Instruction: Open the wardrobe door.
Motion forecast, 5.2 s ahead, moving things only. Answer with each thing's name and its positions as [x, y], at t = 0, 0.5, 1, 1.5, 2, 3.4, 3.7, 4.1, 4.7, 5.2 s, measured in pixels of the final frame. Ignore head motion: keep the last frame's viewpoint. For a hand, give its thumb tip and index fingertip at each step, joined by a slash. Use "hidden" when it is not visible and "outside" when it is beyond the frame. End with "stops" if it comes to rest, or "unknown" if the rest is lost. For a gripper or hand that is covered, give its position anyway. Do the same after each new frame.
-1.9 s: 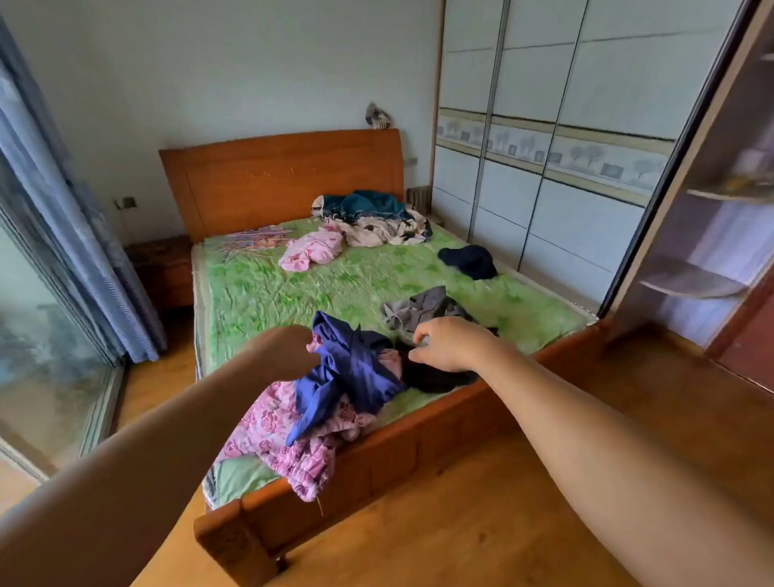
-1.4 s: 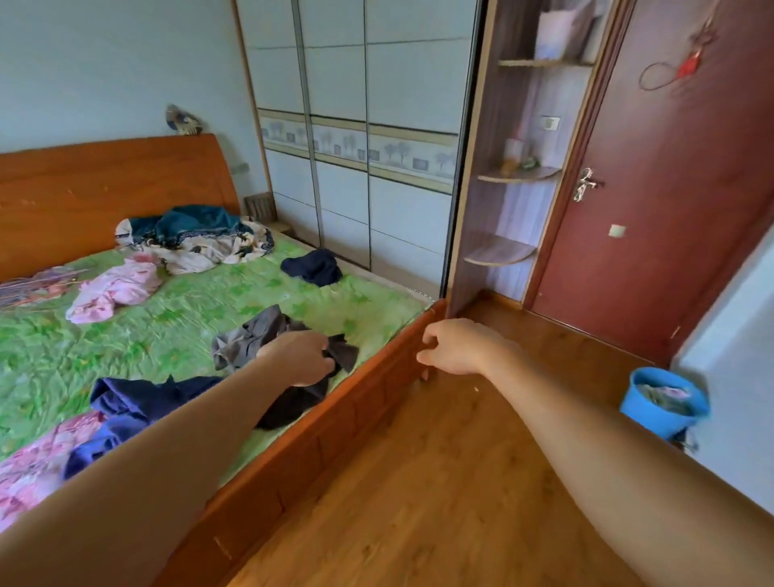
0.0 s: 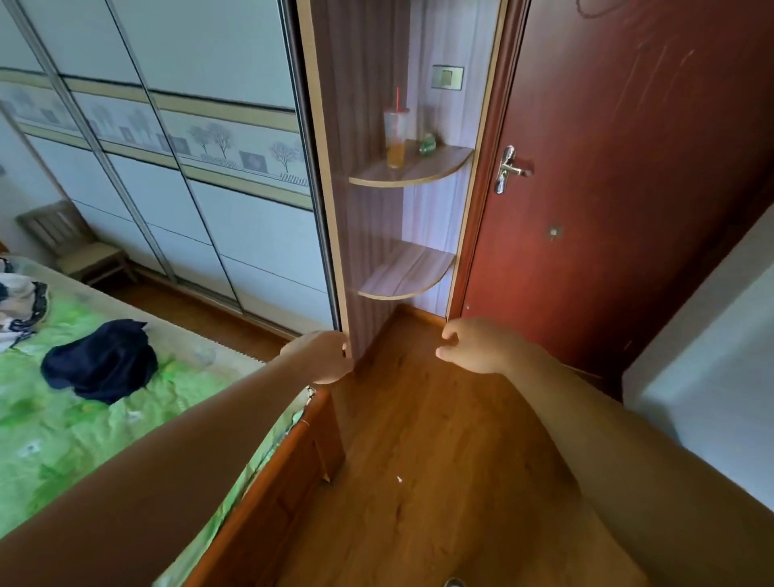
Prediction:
white sliding wardrobe door with tree pattern: [220, 79] [220, 79] [220, 79] [220, 79] [220, 79] [220, 79] [220, 79] [220, 79] [220, 79] [196, 11]
left hand: [350, 356]/[349, 343] [320, 277]/[314, 275] [261, 240]/[252, 245] [219, 232]/[208, 240] [133, 218]/[121, 225] [172, 188]/[177, 190] [203, 191]/[210, 193] [214, 164]/[222, 165] [188, 69]/[199, 62] outside
right hand: [439, 347]/[448, 341] [378, 246]/[377, 240] [298, 212]/[296, 211] [249, 207]/[248, 208] [165, 196]/[163, 197] [196, 185]/[208, 188] [225, 191]/[240, 194] [234, 159]/[251, 159] [200, 67]/[218, 55] [213, 24]/outside

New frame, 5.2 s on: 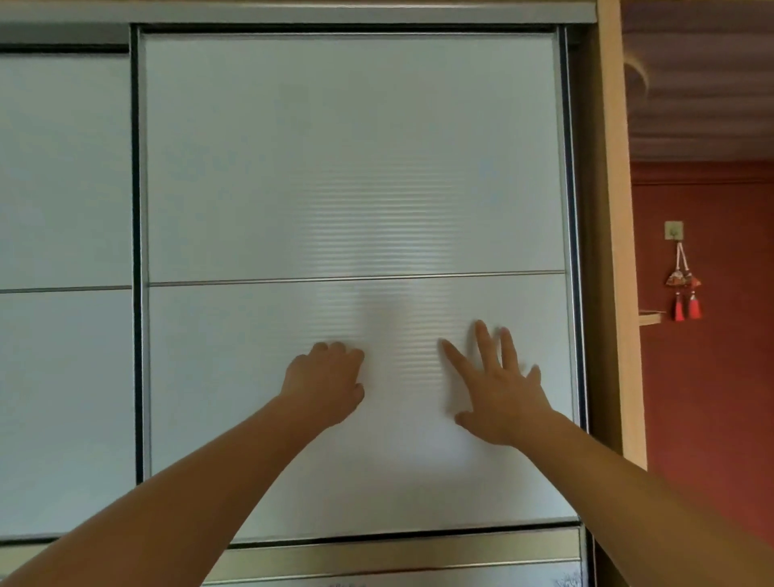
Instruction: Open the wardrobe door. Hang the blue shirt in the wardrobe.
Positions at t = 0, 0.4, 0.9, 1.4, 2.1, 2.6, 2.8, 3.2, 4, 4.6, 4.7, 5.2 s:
white sliding wardrobe door with tree pattern: [360, 387] [348, 388] [287, 386] [218, 387] [105, 387] [44, 407] [35, 407] [38, 406] [47, 504] stops
left hand: [362, 378]/[358, 355] [366, 387]/[372, 307] [301, 395]/[303, 309] [357, 326]/[340, 261] [301, 314]/[283, 251] [233, 317]/[212, 254] [213, 319]/[191, 254] [206, 320]/[183, 256] outside outside outside unknown
right hand: [453, 413]/[447, 339] [426, 423]/[430, 348] [454, 361]/[493, 327] [401, 435]/[423, 394] [275, 458]/[306, 395] [205, 470]/[237, 404] [185, 477]/[215, 407] [180, 474]/[207, 405] outside outside outside unknown

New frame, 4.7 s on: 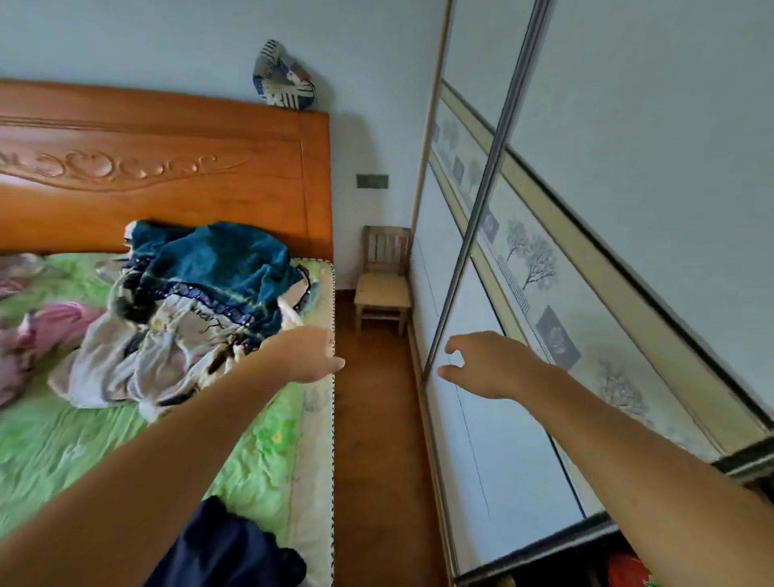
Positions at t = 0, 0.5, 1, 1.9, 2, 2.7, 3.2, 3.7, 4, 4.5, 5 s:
left hand: [343, 357]/[328, 337] [165, 560]/[136, 530] outside unknown
right hand: [438, 367]/[447, 351] [283, 472]/[284, 444] outside unknown

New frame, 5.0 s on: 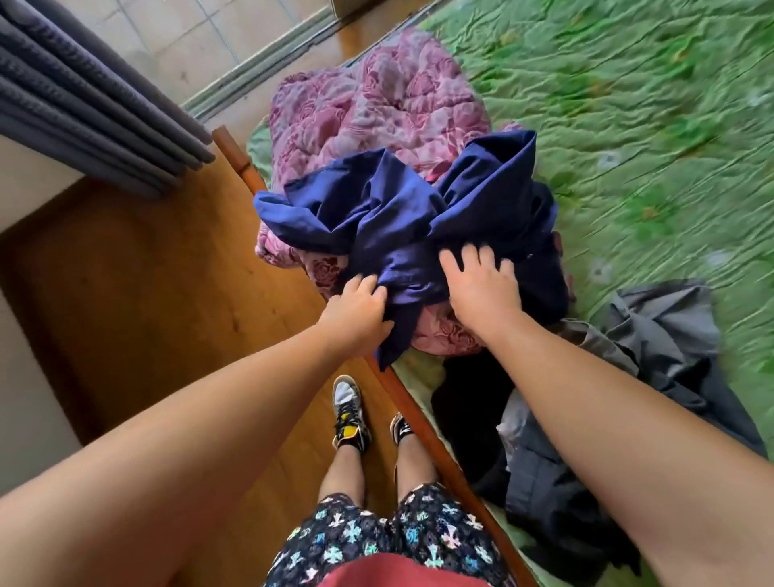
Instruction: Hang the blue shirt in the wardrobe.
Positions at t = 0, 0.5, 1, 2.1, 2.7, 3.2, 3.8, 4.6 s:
blue button-up shirt: [417, 230] [401, 234] [394, 146] hidden hidden hidden hidden hidden
left hand: [388, 322]/[377, 298] [345, 208]/[352, 171] outside unknown
right hand: [469, 294]/[457, 257] [470, 197]/[475, 173] outside unknown

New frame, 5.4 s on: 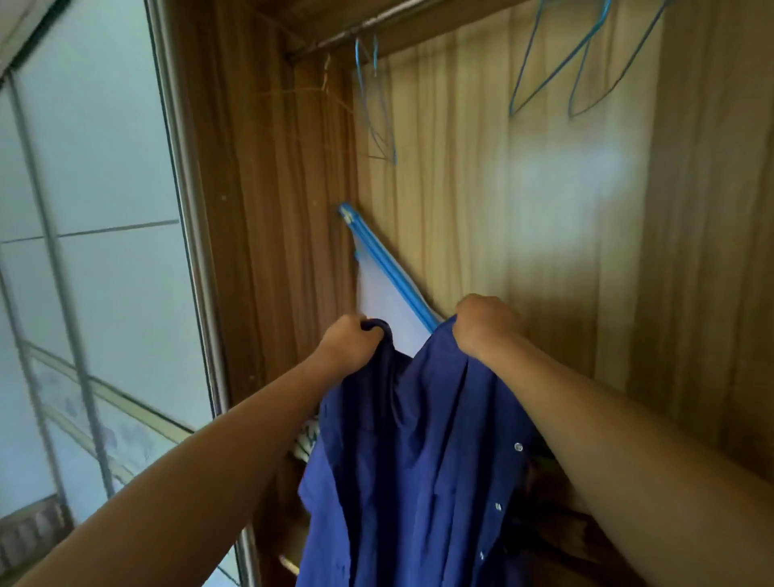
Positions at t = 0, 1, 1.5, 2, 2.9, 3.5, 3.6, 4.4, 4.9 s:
blue button-up shirt: [411, 466] [439, 366] [430, 481] [430, 453] stops
blue wire hanger: [554, 48] [554, 48] [554, 48] [554, 48] [554, 48] [561, 22] [561, 17] outside [489, 234]
left hand: [374, 329]/[374, 345] [418, 267]/[419, 274] [414, 414]/[409, 413] [422, 345]/[414, 340] [465, 181]/[459, 180] [444, 175]/[443, 172] [443, 173]/[442, 170] [452, 150]/[453, 148] [448, 204]/[456, 219]
right hand: [471, 326]/[466, 324] [533, 268]/[525, 273] [488, 432]/[487, 431] [475, 358]/[488, 360] [536, 42]/[572, 85] outside outside outside [549, 123]/[533, 149]

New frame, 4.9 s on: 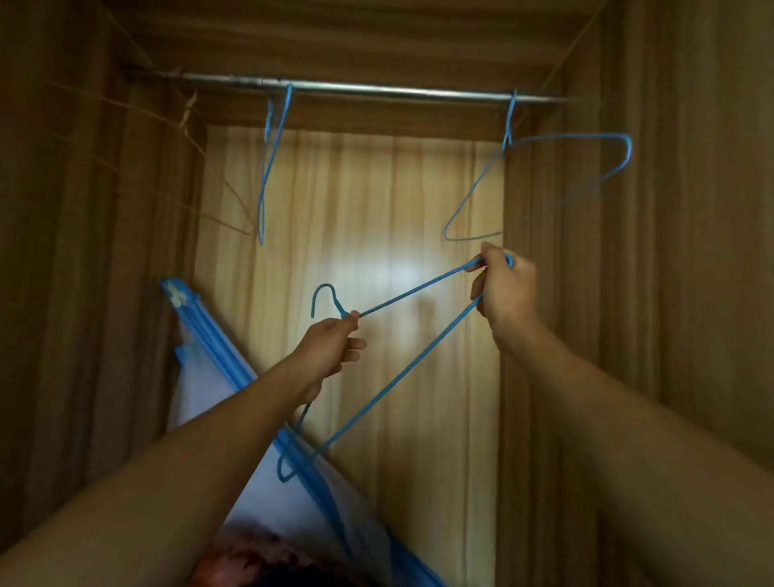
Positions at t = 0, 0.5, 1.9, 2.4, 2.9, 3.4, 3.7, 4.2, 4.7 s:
blue button-up shirt: [302, 579] [302, 579] outside outside outside outside [362, 546] [416, 395] [447, 282]
blue wire hanger: [375, 345] [308, 496] [331, 546] [362, 518] [399, 487] [371, 427] [380, 382] [406, 277] [453, 165]
left hand: [357, 312]/[361, 330] [308, 454]/[297, 473] [352, 494]/[347, 489] [313, 550]/[330, 547] [289, 546]/[296, 540] [348, 448]/[348, 446] [322, 420]/[335, 417] [375, 297]/[382, 297] [417, 202]/[419, 205]
right hand: [486, 250]/[470, 271] [428, 488]/[420, 543] [376, 501]/[361, 511] [381, 492]/[391, 492] [417, 465]/[420, 471] [380, 416]/[393, 413] [390, 373]/[404, 376] [454, 278]/[452, 269] [497, 145]/[490, 140]

